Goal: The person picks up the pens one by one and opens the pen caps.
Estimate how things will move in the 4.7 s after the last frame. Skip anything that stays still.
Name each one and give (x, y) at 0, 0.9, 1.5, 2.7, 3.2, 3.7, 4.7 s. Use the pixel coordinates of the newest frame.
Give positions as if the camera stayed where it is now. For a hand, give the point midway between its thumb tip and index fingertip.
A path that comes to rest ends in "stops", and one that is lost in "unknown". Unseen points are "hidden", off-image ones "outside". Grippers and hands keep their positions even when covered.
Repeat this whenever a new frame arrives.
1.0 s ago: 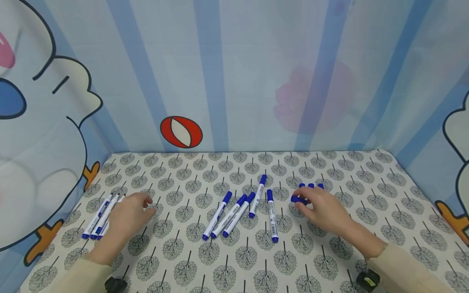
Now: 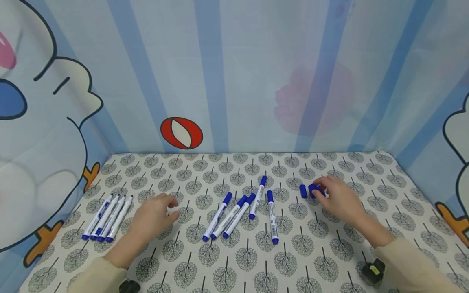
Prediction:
blue pen cap: (316, 188) (329, 183) (331, 186) (330, 192) stops
white marker pen: (215, 220) (215, 220) (215, 220) (215, 220) (216, 219) (218, 216) (217, 205)
left hand: (183, 205) (202, 209) (211, 209) (219, 207) (220, 206) (222, 209) (217, 204)
right hand: (307, 186) (320, 181) (322, 184) (324, 180) (320, 176) (303, 177) (285, 185)

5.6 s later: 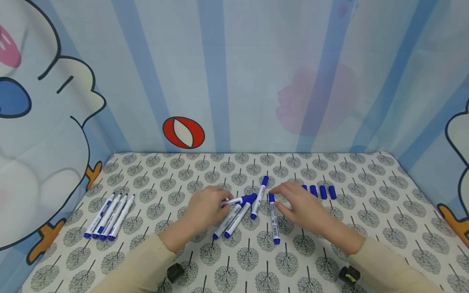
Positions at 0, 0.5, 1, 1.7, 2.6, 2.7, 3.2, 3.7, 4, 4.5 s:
white marker pen: (230, 203) (244, 206) (249, 208) (248, 208) (234, 201) (234, 201) (226, 203) (218, 204) (211, 204) (198, 205)
blue pen cap: (248, 199) (264, 204) (271, 206) (274, 205) (288, 202) (288, 201) (287, 203) (288, 203) (291, 204) (296, 203)
left hand: (230, 198) (243, 202) (250, 203) (244, 205) (230, 197) (229, 197) (222, 200) (213, 202) (207, 204) (195, 206)
right hand: (269, 194) (263, 199) (262, 202) (264, 203) (277, 199) (277, 198) (277, 198) (279, 198) (282, 199) (285, 198)

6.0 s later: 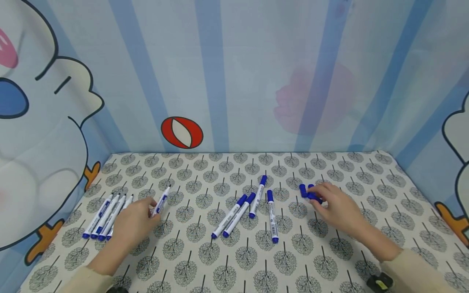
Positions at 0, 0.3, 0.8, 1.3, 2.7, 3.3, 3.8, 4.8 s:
white marker pen: (160, 204) (153, 206) (146, 206) (138, 209) (133, 211) (131, 216) stops
blue pen cap: (314, 196) (323, 192) (333, 187) (338, 185) (335, 188) (335, 187) (336, 186) (340, 186)
left hand: (164, 206) (157, 208) (148, 211) (142, 216) (137, 216) (143, 208) (162, 202) (196, 203)
right hand: (303, 193) (311, 189) (321, 184) (326, 183) (325, 186) (325, 184) (326, 182) (329, 184)

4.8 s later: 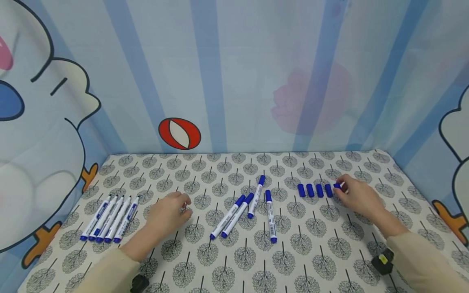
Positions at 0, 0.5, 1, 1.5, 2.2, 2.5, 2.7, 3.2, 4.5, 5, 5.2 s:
white marker pen: (225, 220) (225, 220) (225, 220) (225, 220) (229, 214) (229, 214) (230, 214) (230, 214) (223, 205) (226, 202) (227, 203)
left hand: (194, 204) (207, 206) (220, 206) (228, 207) (230, 211) (230, 210) (229, 211) (230, 213) (221, 206) (224, 201) (226, 201)
right hand: (328, 184) (327, 184) (327, 184) (327, 184) (327, 182) (328, 181) (328, 180) (330, 179) (322, 176) (301, 181) (292, 185)

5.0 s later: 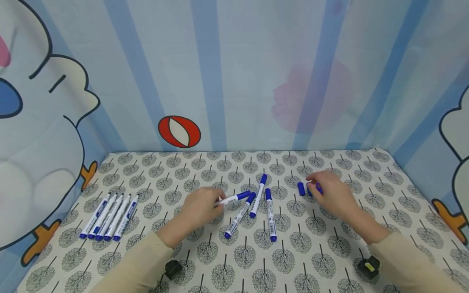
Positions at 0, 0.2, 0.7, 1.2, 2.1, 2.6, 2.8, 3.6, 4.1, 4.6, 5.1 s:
white marker pen: (226, 201) (227, 202) (237, 201) (243, 202) (247, 205) (247, 204) (247, 204) (235, 200) (226, 202) (213, 203) (191, 198)
blue pen cap: (244, 195) (246, 196) (258, 197) (266, 201) (273, 203) (274, 203) (275, 204) (284, 200) (285, 199) (286, 199) (290, 200)
left hand: (224, 200) (226, 199) (235, 199) (242, 198) (244, 201) (242, 201) (243, 200) (231, 198) (223, 200) (209, 202) (191, 201)
right hand: (301, 180) (292, 184) (274, 191) (263, 197) (265, 200) (265, 202) (266, 202) (274, 198) (275, 196) (278, 196) (281, 196)

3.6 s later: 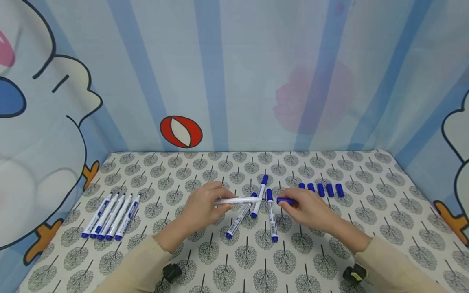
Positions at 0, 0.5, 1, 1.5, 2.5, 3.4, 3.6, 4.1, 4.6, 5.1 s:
white marker pen: (236, 200) (228, 202) (214, 203) (192, 198) (166, 201) (146, 206) (145, 207) (142, 208) stops
blue pen cap: (285, 201) (286, 200) (287, 200) (291, 200) (304, 195) (318, 195) (319, 194) (323, 193) stops
left hand: (232, 198) (224, 200) (210, 202) (192, 201) (167, 205) (150, 211) (148, 212) (143, 218) stops
right hand: (275, 198) (277, 197) (279, 196) (282, 197) (293, 193) (307, 192) (307, 192) (312, 190) stops

